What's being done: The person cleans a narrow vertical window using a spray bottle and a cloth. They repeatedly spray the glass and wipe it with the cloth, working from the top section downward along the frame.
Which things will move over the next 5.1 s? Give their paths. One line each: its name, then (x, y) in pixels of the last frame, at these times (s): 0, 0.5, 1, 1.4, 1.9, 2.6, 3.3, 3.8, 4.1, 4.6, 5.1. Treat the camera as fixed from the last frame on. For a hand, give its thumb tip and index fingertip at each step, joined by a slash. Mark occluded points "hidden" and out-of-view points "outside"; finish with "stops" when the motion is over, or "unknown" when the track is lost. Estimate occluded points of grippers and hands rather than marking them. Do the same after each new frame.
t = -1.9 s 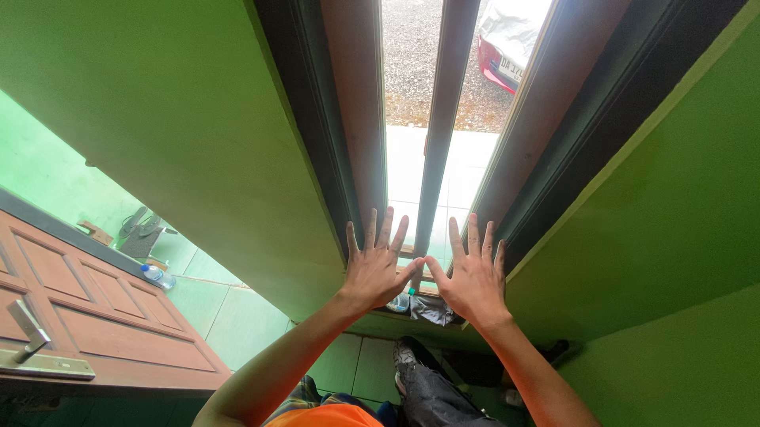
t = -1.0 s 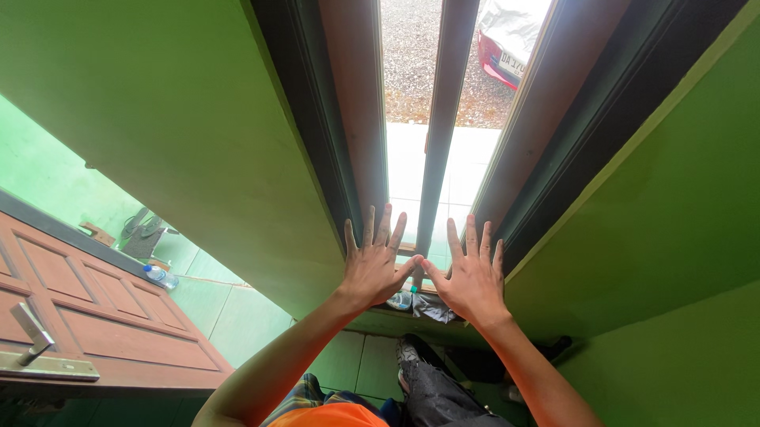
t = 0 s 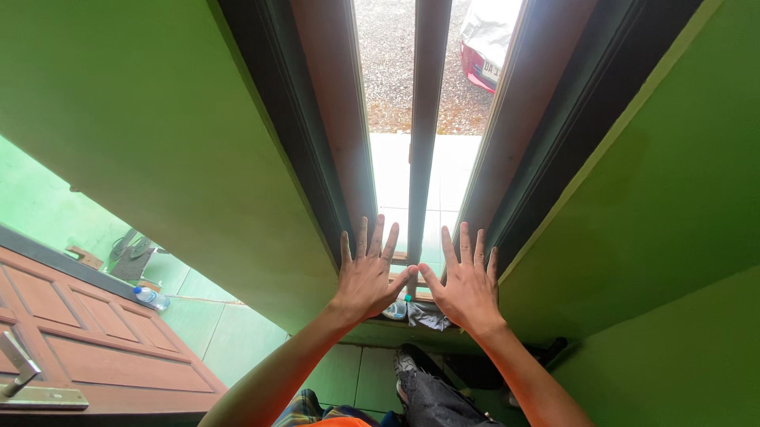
left hand: (414, 270)/(393, 224) (403, 275)/(381, 229) (309, 291)/(277, 250) (202, 324)/(162, 296) (128, 364)/(81, 350) (170, 338)/(125, 320) (350, 319)/(331, 264) (373, 339)/(374, 283) (401, 322)/(402, 280) (434, 289)/(429, 257) (437, 317)/(430, 289)
right hand: (421, 268)/(446, 228) (403, 274)/(430, 233) (322, 298)/(341, 250) (208, 329)/(227, 275) (140, 351)/(149, 295) (176, 329)/(186, 274) (364, 297)/(406, 260) (404, 330)/(453, 305) (445, 325)/(483, 305) (453, 294)/(459, 285) (453, 294)/(455, 293)

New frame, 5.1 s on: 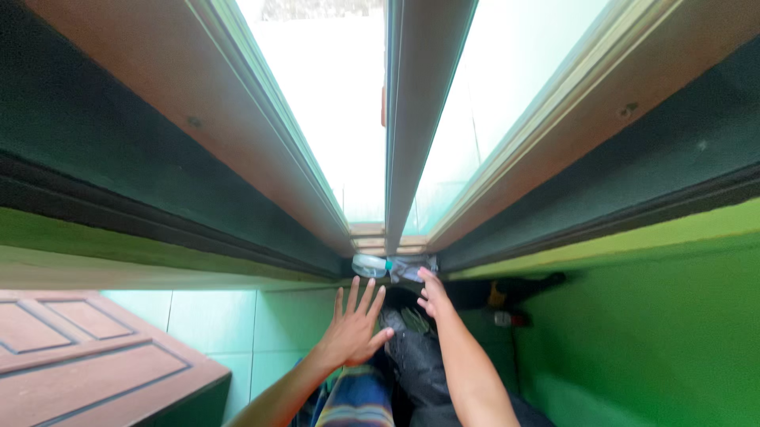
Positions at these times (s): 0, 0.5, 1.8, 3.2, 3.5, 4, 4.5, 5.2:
left hand: (392, 331)/(381, 286) (398, 326)/(385, 282) outside/(336, 408) (245, 311)/(312, 280) (227, 311)/(323, 276) (294, 411)/(277, 236) outside/(285, 294) (336, 417)/(310, 397)
right hand: (417, 268)/(419, 262) (436, 265)/(433, 264) outside/(377, 371) outside outside (542, 421)/(500, 378) outside/(563, 325) outside/(528, 380)

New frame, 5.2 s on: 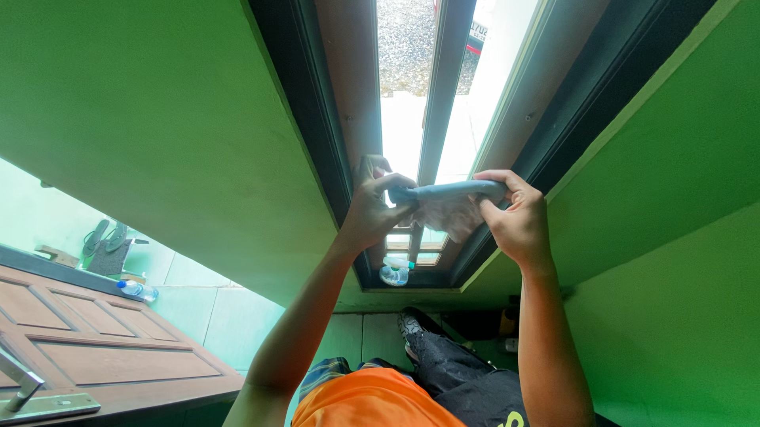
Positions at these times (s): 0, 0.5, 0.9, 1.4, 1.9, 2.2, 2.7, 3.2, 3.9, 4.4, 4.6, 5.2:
grey cloth: (448, 205) (439, 222) (432, 226) (426, 194) (431, 221) (442, 215) (431, 209) (439, 217) (429, 225) (430, 228) (431, 230) (389, 247)
left hand: (421, 207)/(415, 194) (421, 192)/(416, 187) (423, 190)/(412, 185) (431, 189)/(425, 174) (428, 196)/(421, 180) (446, 224)/(437, 205) (418, 223)/(415, 204) (422, 228)/(394, 193) (409, 201)/(431, 199) (411, 203)/(429, 194) (425, 225)/(423, 196) (385, 238)/(387, 232)
right hand: (475, 198)/(475, 180) (454, 201)/(473, 191) (437, 203)/(454, 197) (439, 194)/(429, 186) (441, 192)/(430, 185) (471, 180)/(454, 173) (455, 195)/(459, 178) (461, 203)/(458, 196) (435, 214)/(450, 204) (427, 209)/(435, 196) (438, 206)/(429, 212) (404, 269)/(408, 250)

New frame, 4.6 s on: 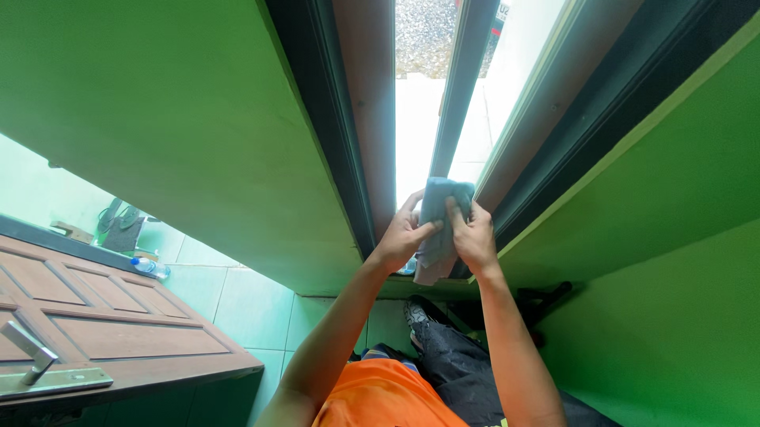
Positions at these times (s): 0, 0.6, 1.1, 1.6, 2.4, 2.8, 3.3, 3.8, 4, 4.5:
grey cloth: (443, 225) (397, 239) (395, 239) (392, 222) (472, 208) (482, 193) (506, 186) (553, 161) (582, 128) outside
clear spray bottle with teal nozzle: (408, 266) (408, 266) (411, 256) (426, 270) (438, 262) (444, 267) (436, 268) (418, 251) (409, 238) (383, 98)
left hand: (437, 221)/(436, 190) (394, 231)/(396, 224) (391, 232)/(390, 222) (390, 234)/(401, 222) (452, 230)/(458, 210) (456, 231)/(459, 186) (458, 230)/(459, 199) (421, 170)/(422, 151) (426, 145)/(422, 126) outside
right hand: (451, 201)/(441, 207) (411, 260)/(415, 242) (411, 254)/(413, 242) (443, 255)/(438, 243) (490, 219)/(513, 167) (496, 191)/(472, 179) (506, 197)/(503, 181) (572, 151)/(554, 125) (611, 120)/(592, 87) outside

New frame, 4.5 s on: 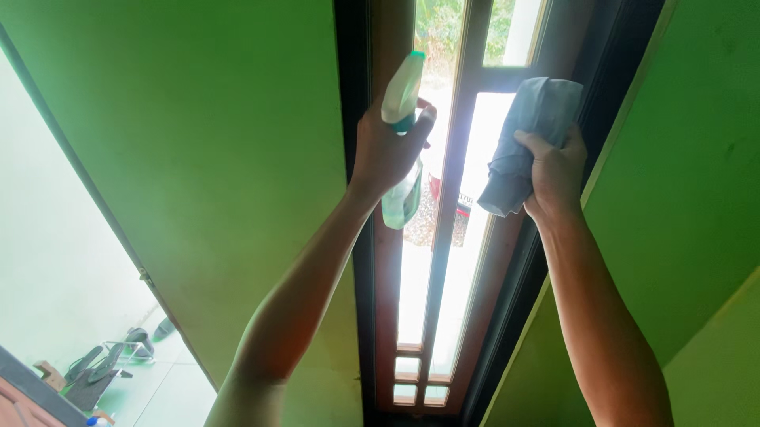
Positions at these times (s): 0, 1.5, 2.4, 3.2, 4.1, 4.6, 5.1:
grey cloth: (530, 142) (541, 72) (538, 104) (542, 128) (550, 84) outside outside
clear spray bottle with teal nozzle: (403, 154) (419, 124) (415, 114) (417, 82) (401, 125) stops
left hand: (432, 113)/(424, 100) (445, 60)/(444, 37) (437, 49)/outside (442, 33)/outside (423, 76)/(421, 47) (432, 68)/(428, 37) (428, 76)/(426, 49)
right hand: (521, 138)/(549, 111) (550, 51)/(568, 16) (550, 86)/(563, 58) (554, 111)/(563, 92) (594, 64)/(608, 43) outside outside

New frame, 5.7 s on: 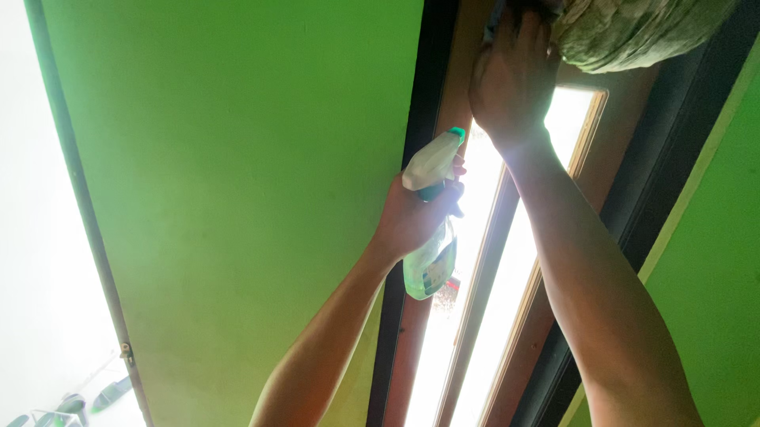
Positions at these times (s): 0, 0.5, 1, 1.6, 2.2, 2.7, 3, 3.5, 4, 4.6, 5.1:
grey cloth: (511, 18) (507, 19) (504, 20) (515, 38) (517, 35) (509, 28) (521, 51) (511, 32) (519, 2) (558, 186) (618, 213)
clear spray bottle with teal nozzle: (430, 225) (426, 222) (436, 208) (437, 210) (436, 203) (433, 207) (433, 204) (429, 196) stops
left hand: (457, 190)/(456, 165) (455, 192)/(454, 165) (465, 166)/(463, 143) (470, 158)/(461, 138) (472, 154)/(462, 136) (464, 161)/(462, 143) (468, 153)/(453, 129) (458, 145)/(444, 121) (463, 137)/(458, 118) (459, 148)/(457, 131) (456, 148)/(454, 128)
right hand: (486, 53)/(510, 14) (500, 43)/(508, 13) (483, 49)/(502, 15) (493, 71)/(508, 49) (501, 59)/(511, 58) (488, 32)/(497, 24) (495, 89)/(517, 56) (493, 65)/(514, 37) (492, 36)/(513, 21) (562, 185)/(551, 184) (644, 207)/(627, 190)

